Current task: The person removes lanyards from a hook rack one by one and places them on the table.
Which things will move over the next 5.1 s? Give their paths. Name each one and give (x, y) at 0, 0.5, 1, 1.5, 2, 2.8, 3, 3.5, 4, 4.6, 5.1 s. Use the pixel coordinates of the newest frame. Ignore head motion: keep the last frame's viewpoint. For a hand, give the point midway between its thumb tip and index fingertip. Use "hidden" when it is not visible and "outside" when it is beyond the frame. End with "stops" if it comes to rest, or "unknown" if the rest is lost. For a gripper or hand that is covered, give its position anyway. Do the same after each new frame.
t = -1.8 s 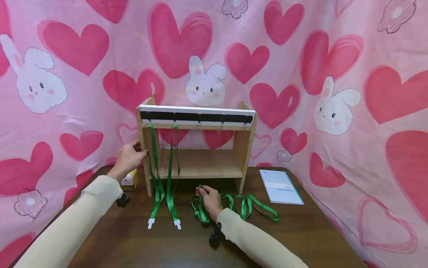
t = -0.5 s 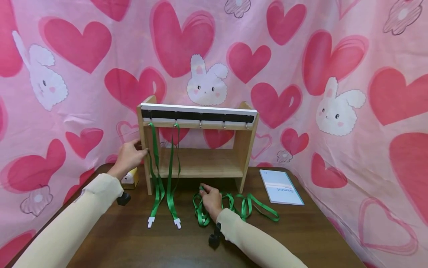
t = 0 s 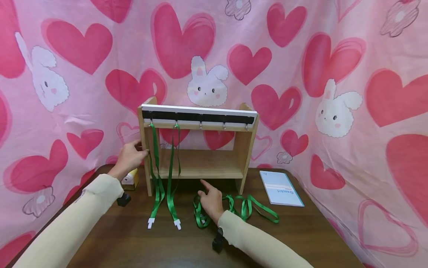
green lanyard with white clip: (173, 176) (173, 176) (173, 176) (173, 176) (169, 176) (175, 177) (175, 177) (177, 176) (179, 179) (181, 188) (177, 201)
right hand: (198, 186) (189, 156) (186, 132) (172, 129) (168, 126) (169, 132) (169, 133) (171, 131) (175, 137) (180, 154) (166, 177)

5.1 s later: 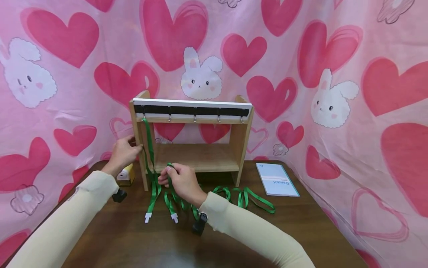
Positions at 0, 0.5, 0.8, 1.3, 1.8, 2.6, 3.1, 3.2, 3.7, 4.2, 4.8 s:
green lanyard with white clip: (173, 197) (172, 198) (174, 200) (174, 203) (174, 204) stops
right hand: (161, 173) (165, 172) (170, 174) (170, 177) (171, 180) (171, 183) (162, 192) (158, 190) (152, 134) (141, 125) (135, 126)

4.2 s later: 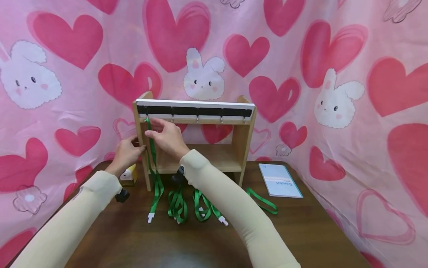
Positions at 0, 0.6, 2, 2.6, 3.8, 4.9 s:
green lanyard with white clip: (156, 174) (153, 173) (156, 172) (155, 174) (152, 200) (156, 205)
right hand: (144, 126) (138, 126) (144, 124) (143, 125) (137, 181) (154, 179)

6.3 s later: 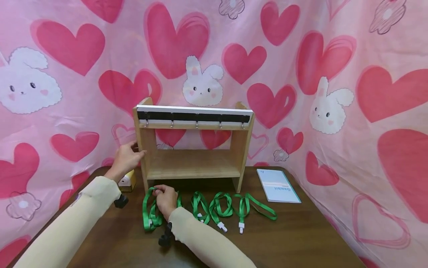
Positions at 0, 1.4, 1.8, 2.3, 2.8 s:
right hand: (153, 191) (181, 169) (203, 156) (235, 144) (259, 139)

